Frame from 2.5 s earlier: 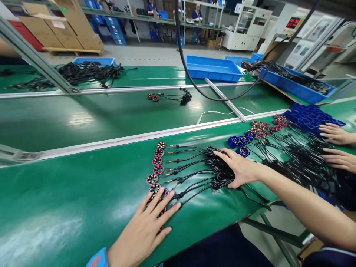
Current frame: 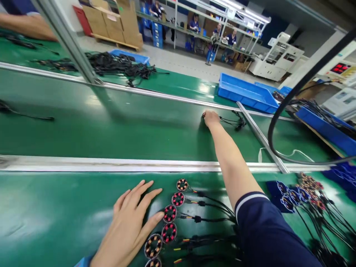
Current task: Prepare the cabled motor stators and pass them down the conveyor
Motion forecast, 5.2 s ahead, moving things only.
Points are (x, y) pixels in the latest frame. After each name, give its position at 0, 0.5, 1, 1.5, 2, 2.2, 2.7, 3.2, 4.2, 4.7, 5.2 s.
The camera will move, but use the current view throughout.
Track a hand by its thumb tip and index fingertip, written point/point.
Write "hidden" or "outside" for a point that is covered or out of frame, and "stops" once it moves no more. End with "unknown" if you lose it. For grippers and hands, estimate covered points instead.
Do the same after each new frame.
batch of cabled motor stators: (214, 234) (214, 234) (214, 234) (214, 234) (214, 234) (214, 234) (222, 225) (267, 228) (280, 217) (299, 209) (316, 201)
red stator with black cable: (224, 121) (192, 150) (161, 168) (151, 171) (169, 185) stops
copper stator with black cable: (225, 119) (194, 149) (162, 167) (150, 168) (168, 181) stops
right hand: (205, 117)/(206, 116) (154, 168)/(152, 167) (174, 148)/(164, 144) (189, 160)/(183, 152) (243, 231)/(234, 185) outside/(262, 242) outside/(266, 241) outside outside/(346, 260) unknown

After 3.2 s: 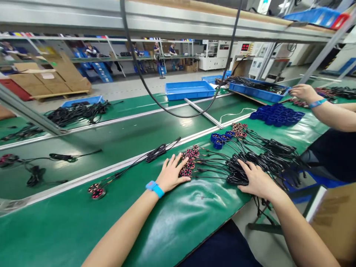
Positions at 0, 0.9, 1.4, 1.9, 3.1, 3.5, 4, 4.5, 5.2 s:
batch of cabled motor stators: (228, 167) (243, 156) (248, 147) (253, 139) stops
red stator with black cable: (133, 165) (133, 165) (133, 165) (133, 165) (188, 172) (187, 176) (193, 175) (197, 182) (192, 180)
copper stator with black cable: (133, 163) (133, 163) (133, 163) (133, 163) (183, 166) (181, 168) (189, 171) stops
left hand: (190, 179)/(187, 159) (220, 158)/(217, 144) unknown
right hand: (241, 185)/(239, 161) (255, 164)/(252, 154) unknown

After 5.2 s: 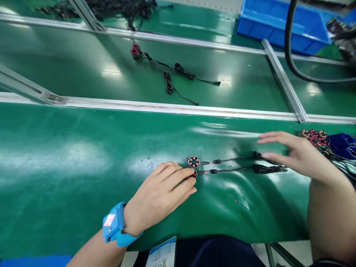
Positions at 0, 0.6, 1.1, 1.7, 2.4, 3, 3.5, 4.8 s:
red stator with black cable: (166, 78) (164, 65) (165, 52) (267, 116) (275, 125) (239, 151) (233, 151) (213, 146)
red stator with black cable: (172, 67) (168, 59) (169, 52) (262, 112) (273, 120) (241, 142) (234, 142) (232, 139)
left hand: (193, 187)/(195, 181) (182, 170)/(188, 168) (183, 172)/(187, 168) (199, 125)/(196, 106) (222, 106)/(221, 99) (199, 147)/(192, 137) (194, 138)/(193, 137) (199, 133)/(196, 137)
right hand: (264, 153)/(260, 142) (176, 86)/(186, 79) (193, 76)/(195, 72) (268, 131)/(268, 127) (291, 141)/(283, 142) (280, 141)/(282, 146) (271, 142)/(271, 142) unknown

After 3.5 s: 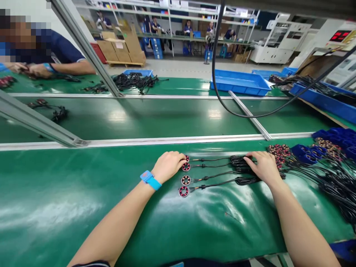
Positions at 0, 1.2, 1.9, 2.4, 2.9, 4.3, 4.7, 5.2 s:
red stator with black cable: (214, 166) (198, 164) stops
red stator with black cable: (214, 159) (214, 158) (203, 160) stops
left hand: (185, 161)/(184, 161) (188, 156)/(186, 160) (196, 158)/(194, 157) (188, 156)/(188, 158) (189, 156)/(189, 158) (192, 159)/(192, 160) stops

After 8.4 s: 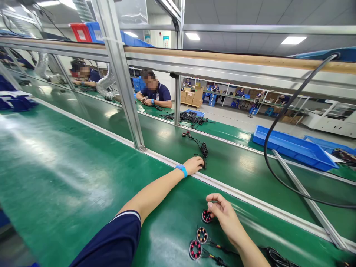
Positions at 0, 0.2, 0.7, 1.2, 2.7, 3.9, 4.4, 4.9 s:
copper stator with black cable: (199, 145) (199, 145) (199, 145) (199, 145) (236, 167) (248, 220) (245, 218) (244, 226)
red stator with black cable: (200, 143) (200, 143) (200, 143) (200, 143) (238, 166) (245, 207) stops
left hand: (201, 167)/(201, 163) (190, 156)/(190, 152) (164, 151)/(158, 148) (162, 151)/(158, 148) (190, 161)/(190, 151) (211, 203)/(212, 184) (211, 204)/(211, 201) (212, 207)/(209, 202)
right hand: (209, 202)/(207, 200) (212, 202)/(210, 201) (203, 211)/(203, 211) (203, 210)/(203, 212) (252, 185)/(245, 182) (305, 252)/(305, 257) (283, 242)/(277, 234) (294, 246)/(291, 245)

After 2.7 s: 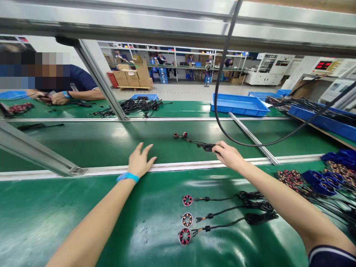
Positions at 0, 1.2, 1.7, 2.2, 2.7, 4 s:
copper stator with black cable: (199, 145) (221, 184) (219, 184) (218, 191) stops
red stator with black cable: (201, 142) (217, 173) (216, 173) (216, 173) (220, 179) (218, 196)
left hand: (153, 156)/(150, 145) (188, 186)/(184, 168) (187, 189)/(187, 185) stops
right hand: (218, 153)/(212, 153) (260, 183)/(260, 185) (246, 185)/(242, 181) (253, 183)/(252, 182) (254, 180)/(253, 177) outside

